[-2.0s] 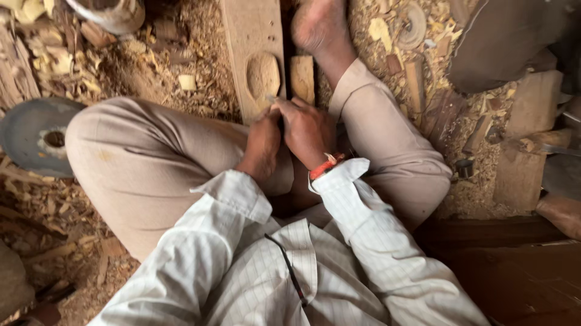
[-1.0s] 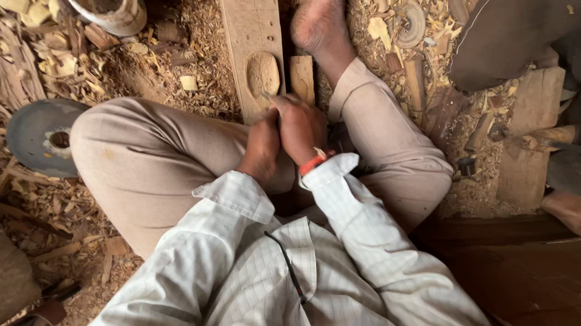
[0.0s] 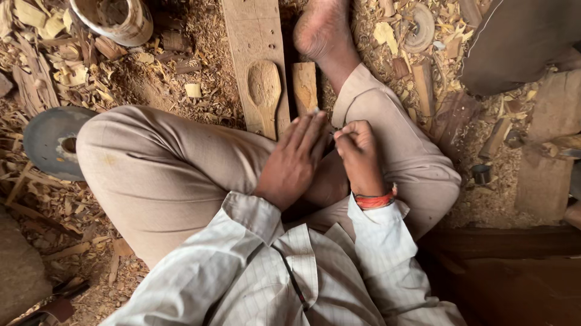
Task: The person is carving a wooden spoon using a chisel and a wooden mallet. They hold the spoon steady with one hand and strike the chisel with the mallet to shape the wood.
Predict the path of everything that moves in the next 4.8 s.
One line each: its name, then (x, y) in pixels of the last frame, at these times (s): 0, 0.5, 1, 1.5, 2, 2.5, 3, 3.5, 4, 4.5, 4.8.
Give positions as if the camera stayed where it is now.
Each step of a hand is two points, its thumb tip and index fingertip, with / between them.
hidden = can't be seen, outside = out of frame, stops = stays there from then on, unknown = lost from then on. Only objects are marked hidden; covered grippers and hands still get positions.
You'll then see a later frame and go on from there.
thin metal chisel: (315, 114) (289, 118) (265, 121) (264, 118) (260, 125) (260, 123) (261, 126) (264, 126) (263, 128) (266, 131) (267, 132)
wooden mallet: (306, 95) (306, 95) (303, 103) (315, 169) (292, 164) (311, 202) (305, 179) (299, 168) (294, 173) (298, 190) (295, 185)
left hand: (319, 154)/(328, 122) (288, 158)/(290, 140) (261, 143)/(270, 119) (259, 145)/(268, 118) (259, 145)/(270, 115) (255, 143)/(267, 116) (247, 144)/(267, 120) (250, 140)/(268, 120) (247, 144)/(252, 131) (250, 135)/(260, 115) (261, 141)/(268, 120)
right hand: (335, 134)/(337, 129) (308, 152)/(301, 144) (301, 130)/(320, 115) (313, 184)/(314, 155) (307, 35)/outside (314, 172)/(324, 141) (311, 177)/(321, 152) (312, 170)/(319, 150) (312, 165)/(311, 148) (316, 164)/(311, 158) (317, 163)/(313, 154)

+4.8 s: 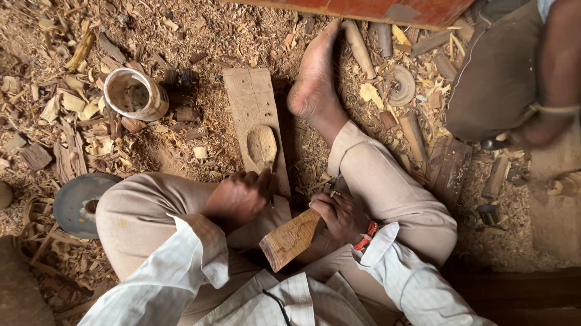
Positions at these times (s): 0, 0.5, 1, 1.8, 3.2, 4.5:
thin metal chisel: (271, 184) (272, 183) (273, 184) (270, 185) (269, 180) (266, 171)
wooden mallet: (298, 234) (295, 227) (301, 242) (294, 228) (296, 217) (301, 192)
left hand: (266, 193)/(272, 173) (263, 192)/(271, 175) (257, 189)/(269, 175) (258, 194)/(271, 174) (265, 194)/(268, 180) (263, 174)/(256, 170)
right hand: (319, 211)/(315, 202) (314, 215)/(311, 197) (310, 225)/(312, 206) (307, 221)/(310, 198) (311, 216)/(316, 195) (324, 191)/(323, 174)

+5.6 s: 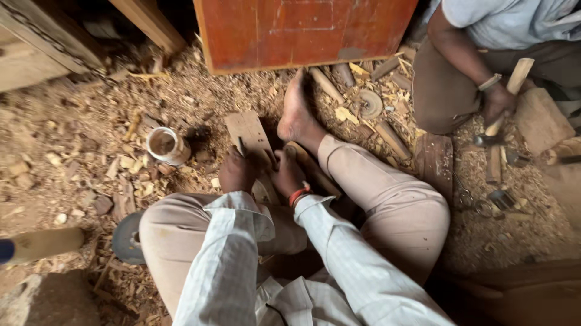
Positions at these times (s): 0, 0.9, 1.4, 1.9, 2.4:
wooden spoon: (264, 187) (279, 155) (294, 188) (286, 199) (283, 119)
thin metal chisel: (241, 148) hidden hidden hidden (264, 138)
left hand: (251, 160)/(238, 156) (268, 113)/(276, 113) (278, 119)/(288, 123) (256, 168)/(267, 178) (144, 284)/(132, 271)
right hand: (270, 167)/(274, 155) (340, 160)/(335, 154) (310, 224)/(301, 223) (297, 226)/(293, 221) (305, 157)/(303, 152)

